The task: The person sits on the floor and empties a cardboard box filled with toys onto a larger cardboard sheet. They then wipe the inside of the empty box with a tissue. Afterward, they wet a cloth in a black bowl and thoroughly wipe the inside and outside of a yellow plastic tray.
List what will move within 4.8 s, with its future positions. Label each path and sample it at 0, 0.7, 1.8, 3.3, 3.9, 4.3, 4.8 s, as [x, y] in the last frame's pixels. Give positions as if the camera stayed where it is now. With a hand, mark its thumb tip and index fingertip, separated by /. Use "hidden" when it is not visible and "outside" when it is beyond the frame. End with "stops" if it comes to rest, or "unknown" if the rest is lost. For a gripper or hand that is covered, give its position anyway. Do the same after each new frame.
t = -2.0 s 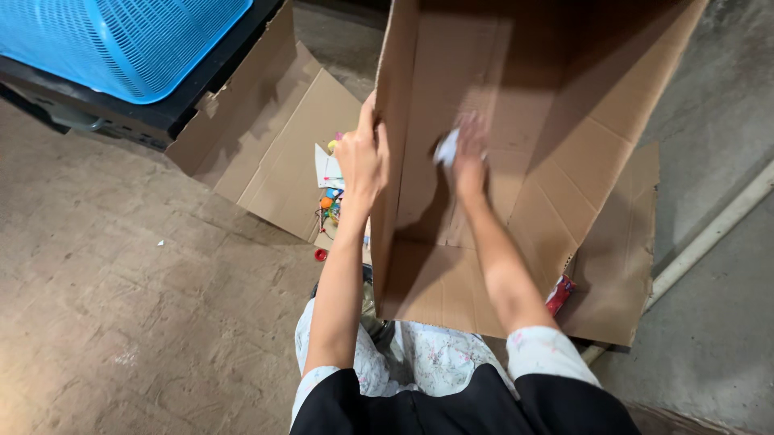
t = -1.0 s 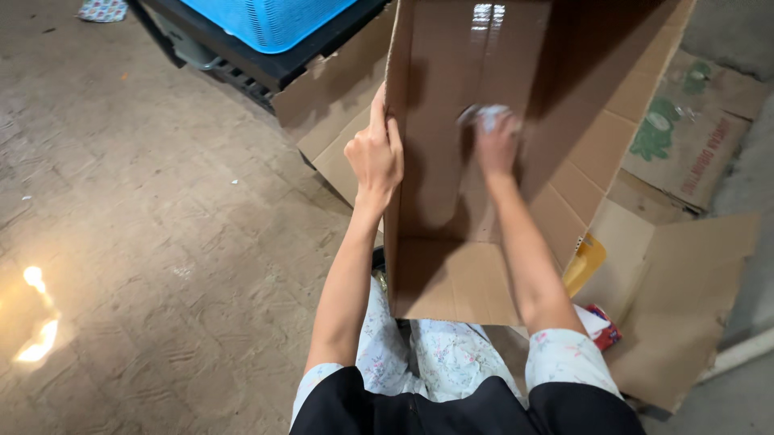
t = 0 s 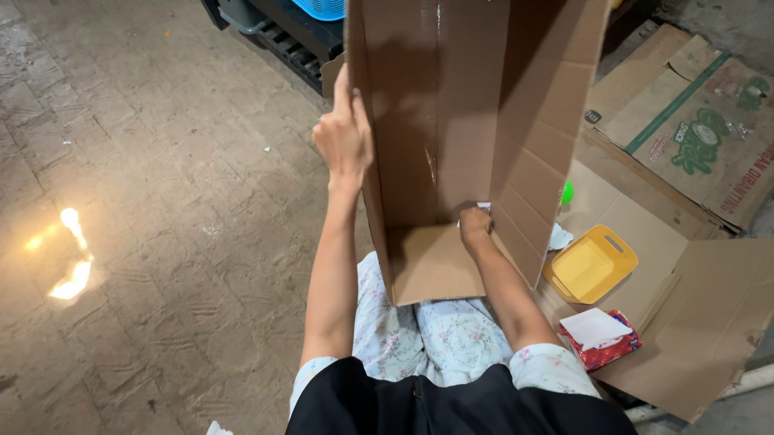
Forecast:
open cardboard box with printed sides: [460, 121] [434, 110] [340, 77] [316, 85] [255, 88] [229, 122] [240, 103]
crumpled white tissue: [481, 209] [422, 189] [408, 136] [320, 178] [289, 222] [296, 199] [308, 164]
left hand: [353, 93]/[344, 61] [350, 174]/[345, 162] [262, 167]/[266, 165] [256, 183]/[256, 175] [212, 188]/[210, 183] [232, 192]/[238, 201] [212, 151]/[228, 146]
right hand: [468, 207]/[469, 207] [430, 181]/[432, 169] [393, 150]/[399, 146] [325, 184]/[319, 179] [293, 221]/[289, 219] [339, 112]/[347, 74] [322, 127]/[314, 106]

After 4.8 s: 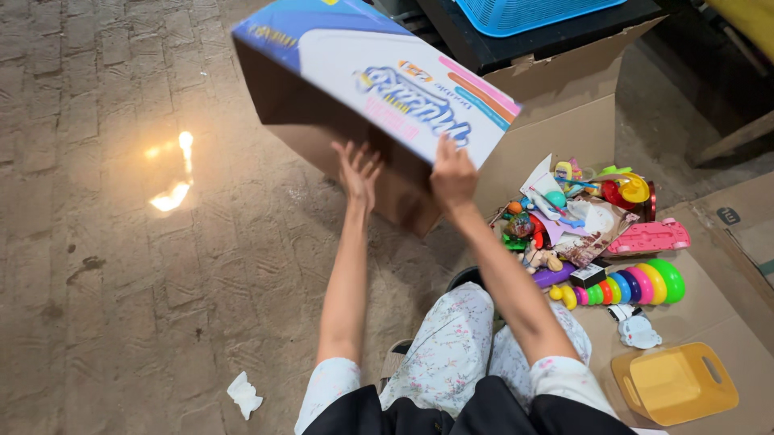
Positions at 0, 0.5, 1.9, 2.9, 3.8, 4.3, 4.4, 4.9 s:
open cardboard box with printed sides: [377, 109] [374, 164] [346, 144] [396, 155] [445, 167] [457, 164] [446, 163] [446, 162]
crumpled white tissue: [417, 185] [455, 151] [431, 140] [483, 149] [395, 167] [381, 246] [381, 249] [379, 264]
left hand: [336, 145]/[348, 140] [305, 184]/[321, 167] [393, 174]/[397, 176] [325, 178]/[295, 155] [342, 171]/[335, 154] [345, 172]/[337, 156] [340, 169]/[330, 157] [342, 172]/[330, 161]
right hand: [446, 156]/[446, 134] [456, 150]/[453, 139] [408, 144]/[435, 143] [470, 150]/[472, 155] [395, 177]/[398, 166] [375, 243]/[371, 236] [406, 239]/[405, 234] [369, 237]/[371, 241]

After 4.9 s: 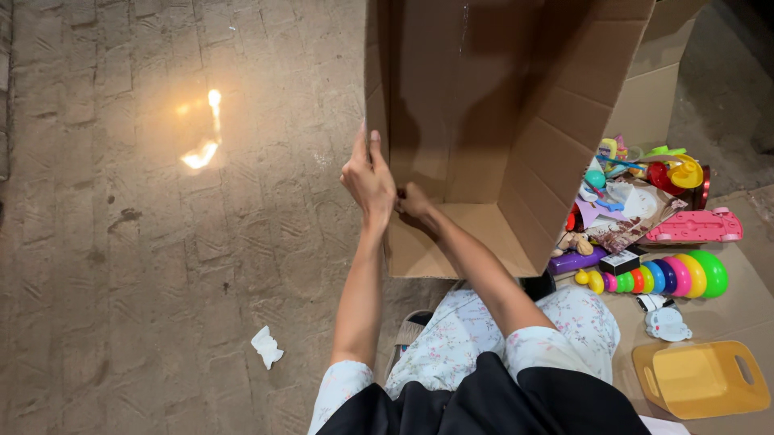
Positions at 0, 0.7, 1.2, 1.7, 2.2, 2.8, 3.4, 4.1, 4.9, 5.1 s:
open cardboard box with printed sides: [484, 121] [461, 106] [438, 89] [450, 90] [411, 110] [406, 154] [397, 146] stops
crumpled white tissue: [404, 229] [400, 250] [420, 213] [438, 178] hidden hidden [472, 189] [472, 204] [473, 221] [473, 221]
beige cloth: hidden hidden hidden hidden hidden hidden hidden [504, 293] [483, 290] [482, 286]
left hand: [372, 128]/[360, 116] [368, 134]/[359, 118] [345, 136]/[334, 123] [354, 127]/[342, 112] [353, 147]/[344, 134] [359, 169]/[350, 159] [367, 188]/[347, 159] [504, 208]/[503, 201] [480, 285]/[474, 282] [480, 284]/[471, 284]
right hand: [394, 201]/[396, 205] [406, 246]/[398, 244] [385, 217]/[381, 212] [444, 188]/[439, 179] [468, 176]/[472, 175] [474, 183]/[478, 189] [478, 168]/[478, 180] [526, 215]/[526, 216] [472, 305]/[484, 286] [482, 295]/[484, 287]

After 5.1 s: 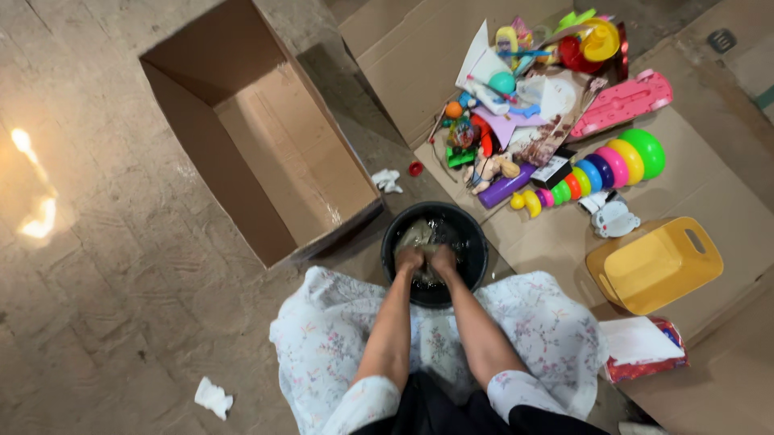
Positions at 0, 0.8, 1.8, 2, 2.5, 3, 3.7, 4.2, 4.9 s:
beige cloth: [422, 245] [435, 253] [436, 246] [436, 237] [453, 261] [441, 243] [436, 250] [435, 245] [404, 221]
left hand: [421, 242]/[414, 243] [425, 223]/[444, 241] [452, 256]/[444, 261] [451, 251]/[440, 251] [466, 244]/[469, 260] [458, 249]/[448, 254] [446, 255]/[436, 253] [444, 252]/[434, 250] [411, 236]/[398, 232]
right hand: [426, 251]/[426, 241] [441, 225]/[441, 224] [425, 224]/[429, 222] [426, 221]/[434, 221] [455, 215]/[454, 213] [443, 198]/[440, 214] [449, 205]/[443, 220] [450, 206]/[444, 217] [471, 223]/[485, 213]

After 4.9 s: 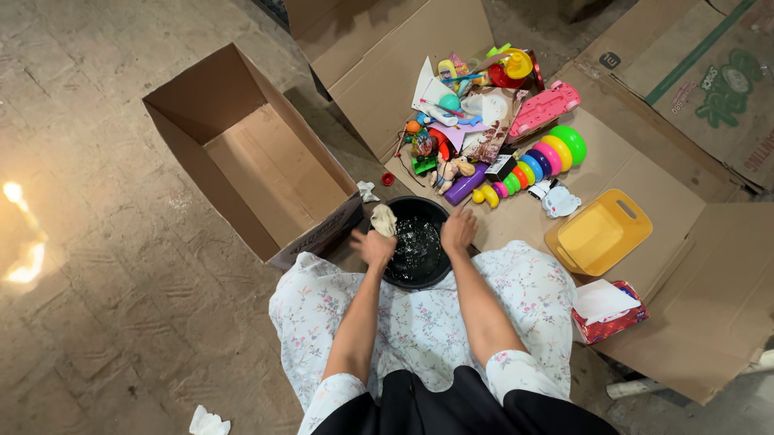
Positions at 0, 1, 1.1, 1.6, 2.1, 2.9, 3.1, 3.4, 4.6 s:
black bowl: [414, 242] [590, 228] [617, 257] [636, 413] outside [629, 433] stops
beige cloth: [383, 221] [547, 182] [578, 204] [613, 360] [604, 391] [479, 217] [417, 229] [418, 237] [635, 238]
yellow plastic tray: [599, 232] [599, 232] [599, 232] [599, 232] [599, 232] [599, 232] [599, 232] [599, 232] [590, 257]
left hand: [393, 238]/[380, 237] [559, 214]/[537, 205] [587, 239]/[562, 230] [603, 387]/[588, 367] [591, 413]/[582, 391] [495, 235]/[490, 238] [433, 237]/[420, 240] [427, 251]/[404, 240] [574, 260]/[559, 244]
right hand: [446, 220]/[457, 210] [619, 213]/[634, 212] [644, 244]/[656, 243] [662, 406]/[678, 412] outside [473, 182]/[467, 182] [421, 195]/[418, 217] [414, 208]/[415, 215] [657, 230]/[667, 240]

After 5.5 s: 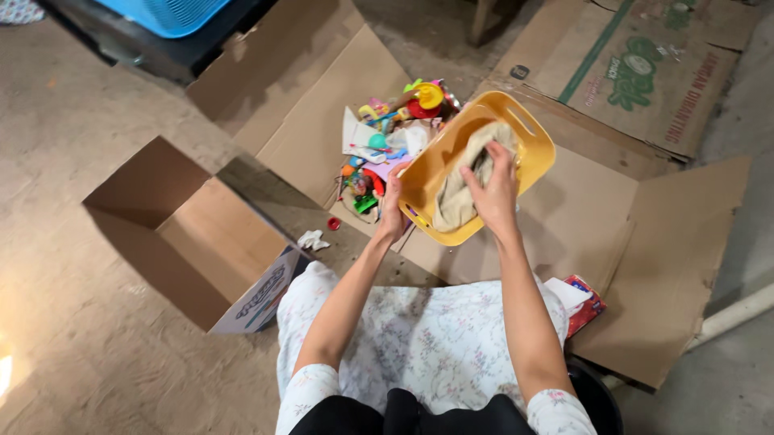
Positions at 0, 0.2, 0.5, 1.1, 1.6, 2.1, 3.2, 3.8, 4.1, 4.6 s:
beige cloth: [469, 179] [446, 200] [436, 186] [407, 193] [433, 184] [403, 185] [385, 209] [393, 220] [414, 205] [414, 190]
yellow plastic tray: [476, 167] [466, 192] [454, 174] [460, 163] [459, 165] [454, 163] [455, 176] [458, 188] [458, 180] [464, 176]
left hand: [392, 177]/[410, 165] [380, 188]/[400, 173] [360, 182]/[380, 166] [374, 177]/[390, 161] [365, 175]/[396, 168] [359, 186]/[378, 177] [355, 183]/[378, 168] [367, 184]/[388, 174] [363, 181]/[385, 172] [365, 179]/[390, 167]
right hand: [464, 171]/[496, 141] [441, 175]/[471, 138] [433, 183]/[451, 151] [405, 185]/[404, 177] [460, 158]/[450, 155] [385, 203]/[378, 179] [382, 209]/[379, 195] [387, 206]/[381, 197] [390, 205]/[390, 198] [423, 162]/[424, 160]

